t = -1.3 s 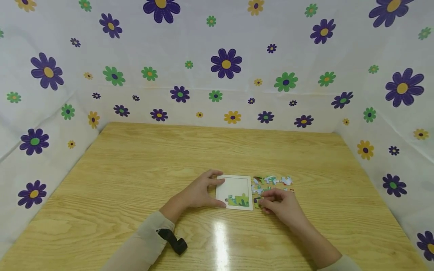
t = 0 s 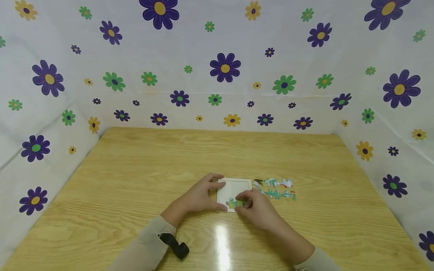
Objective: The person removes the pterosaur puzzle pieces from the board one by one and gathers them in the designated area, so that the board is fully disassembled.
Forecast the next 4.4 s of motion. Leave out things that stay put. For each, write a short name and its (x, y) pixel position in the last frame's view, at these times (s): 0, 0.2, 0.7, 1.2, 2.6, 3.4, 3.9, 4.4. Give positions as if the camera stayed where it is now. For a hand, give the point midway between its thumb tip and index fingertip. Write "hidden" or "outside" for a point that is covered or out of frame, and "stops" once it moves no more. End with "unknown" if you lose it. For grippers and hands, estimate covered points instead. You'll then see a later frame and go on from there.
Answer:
green and light blue puzzle piece: (233, 203) (234, 204) (239, 201) (263, 200) hidden hidden (275, 206) (275, 206)
green leafy corner puzzle piece: (245, 204) (245, 204) (245, 204) (245, 204) (244, 203) (249, 201) (275, 199) (290, 205)
right hand: (236, 202) (238, 202) (245, 197) (268, 197) (248, 199) (254, 194) (277, 194) (291, 200)

